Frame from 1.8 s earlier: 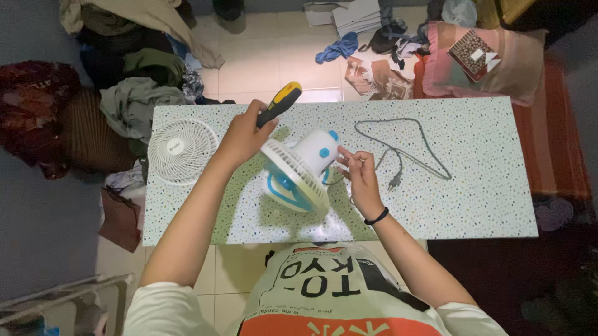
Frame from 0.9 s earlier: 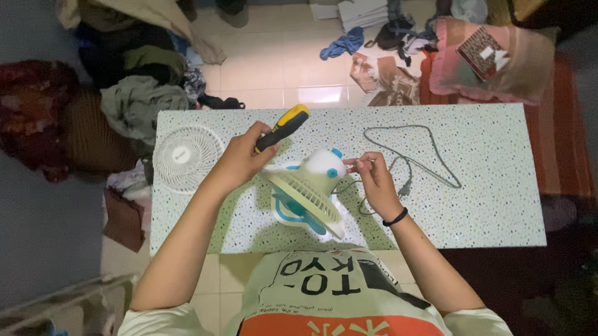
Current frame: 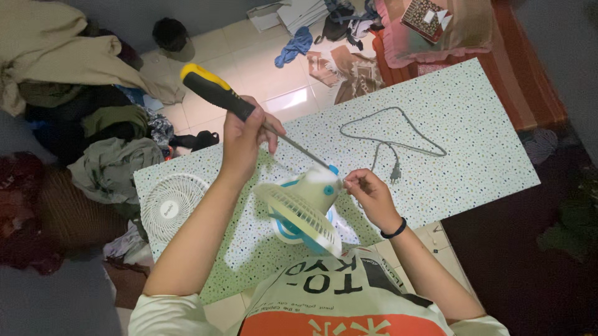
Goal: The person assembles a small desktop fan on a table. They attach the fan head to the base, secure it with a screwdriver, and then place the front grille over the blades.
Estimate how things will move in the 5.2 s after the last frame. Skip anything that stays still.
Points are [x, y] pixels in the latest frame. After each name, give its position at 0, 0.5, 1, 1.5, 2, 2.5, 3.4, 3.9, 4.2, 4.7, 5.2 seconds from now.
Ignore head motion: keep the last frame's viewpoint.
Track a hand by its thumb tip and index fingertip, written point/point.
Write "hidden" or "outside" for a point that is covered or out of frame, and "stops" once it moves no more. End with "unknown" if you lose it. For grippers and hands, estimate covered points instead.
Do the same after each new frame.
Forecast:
yellow and black screwdriver: [245, 112] [254, 127] [254, 130] [253, 132] [250, 130] [248, 130] [248, 130] [248, 129] [256, 130] [267, 123] [270, 123]
left hand: [256, 108]/[256, 108] [255, 118]/[258, 120] [253, 121]/[258, 122] [255, 122]/[258, 124] [255, 122]/[258, 122] [250, 122]/[253, 123] [252, 123]/[255, 124] [260, 126]/[260, 124] [273, 131]/[271, 128] [286, 126]/[283, 125] [286, 122]/[282, 125]
right hand: [347, 186]/[347, 181] [346, 182]/[348, 175] [345, 182]/[347, 176] [345, 183]/[348, 178] [343, 182]/[346, 176] [344, 181]/[348, 177] [342, 182]/[346, 177] [338, 185]/[342, 177] [343, 184]/[340, 176] [342, 188]/[334, 181] [338, 191]/[331, 183]

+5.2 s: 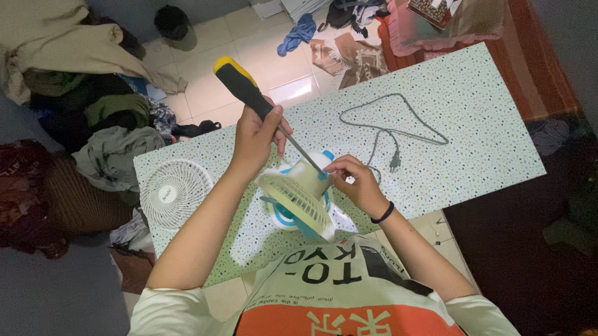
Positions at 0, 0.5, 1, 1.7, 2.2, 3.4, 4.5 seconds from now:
yellow and black screwdriver: [263, 108] [267, 111] [279, 113] [313, 130] [322, 123] [335, 130] [331, 131]
left hand: [278, 108]/[275, 110] [285, 112]/[281, 114] [300, 123]/[295, 125] [323, 156]/[325, 137] [336, 143]/[320, 110] [347, 146]/[332, 98] [348, 141]/[347, 93]
right hand: [334, 179]/[327, 171] [334, 179]/[327, 171] [328, 187]/[323, 170] [334, 174]/[328, 158] [326, 166]/[326, 159] [332, 164]/[326, 151] [322, 178]/[326, 169]

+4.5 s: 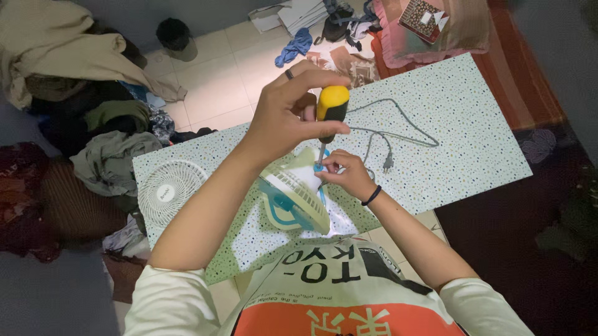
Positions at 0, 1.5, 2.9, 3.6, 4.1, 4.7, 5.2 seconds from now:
left hand: [345, 131]/[344, 85] [331, 142]/[336, 102] [328, 145]/[337, 96] [330, 141]/[338, 87] [322, 140]/[346, 93] [338, 128]/[323, 82] [334, 138]/[331, 93]

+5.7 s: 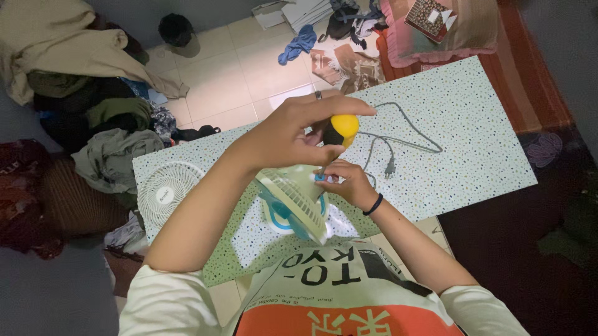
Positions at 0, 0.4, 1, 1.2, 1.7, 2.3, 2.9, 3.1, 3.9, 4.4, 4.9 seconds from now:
yellow and black screwdriver: [337, 138] [336, 130] [331, 129] [333, 129] [344, 134] [341, 132] [343, 136] [352, 143] [340, 124] [343, 123] [342, 130]
left hand: [338, 151]/[372, 113] [340, 142]/[361, 107] [343, 139]/[341, 102] [344, 138]/[350, 98] [347, 145]/[371, 115] [335, 130]/[363, 114] [348, 143]/[361, 107] [354, 145]/[372, 119] [356, 138]/[349, 81] [346, 124]/[355, 91] [365, 135]/[346, 98]
right hand: [319, 186]/[318, 174] [319, 183]/[321, 174] [320, 183]/[322, 174] [321, 184]/[320, 174] [320, 186]/[320, 176] [319, 184]/[317, 173] [319, 185]/[318, 173] [320, 185]/[316, 173] [319, 183]/[318, 173] [318, 181]/[319, 172] [325, 168]/[322, 152]

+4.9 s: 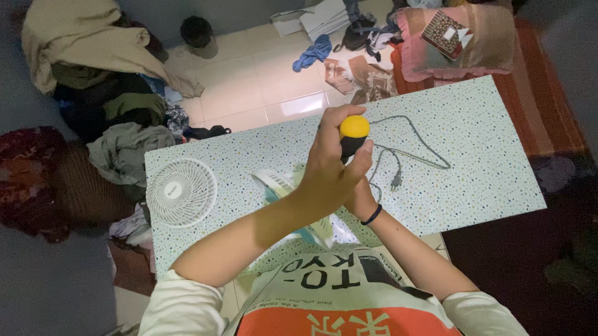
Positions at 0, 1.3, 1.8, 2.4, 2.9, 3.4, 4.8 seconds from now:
yellow and black screwdriver: [350, 142] [358, 139] [348, 145] [337, 123] [327, 123] [342, 119] [350, 127]
white and blue desk fan: [299, 204] [302, 201] [300, 208] [304, 192] [302, 188] stops
left hand: [372, 147]/[356, 111] [376, 153]/[384, 134] [342, 166]/[340, 128] [360, 123]/[332, 98] [350, 109]/[327, 106] [365, 121]/[356, 119] [379, 122]/[363, 123]
right hand: [331, 177]/[328, 162] [319, 189]/[324, 180] [320, 192]/[325, 182] [328, 174]/[322, 164] [327, 170]/[324, 162] [328, 177]/[327, 169] [329, 177]/[325, 170]

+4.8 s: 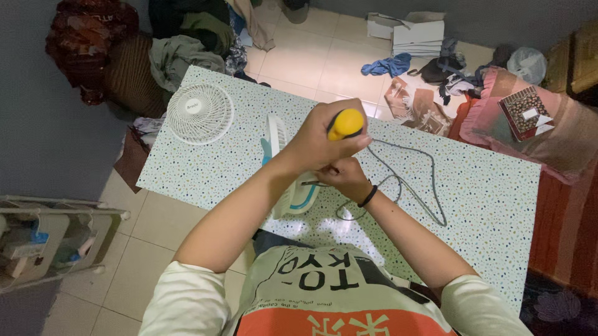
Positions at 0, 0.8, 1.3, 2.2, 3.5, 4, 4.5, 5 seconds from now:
yellow and black screwdriver: [343, 130] [303, 104] [237, 107] stops
left hand: [370, 141]/[357, 134] [304, 99]/[319, 99] [167, 60]/[193, 64] [170, 70]/[196, 79] stops
right hand: [317, 174]/[318, 168] [316, 170]/[316, 162] [315, 167]/[316, 158] [316, 168]/[322, 161] [315, 167]/[316, 154] [319, 169]/[320, 150] [324, 171]/[318, 161] [314, 173]/[318, 150]

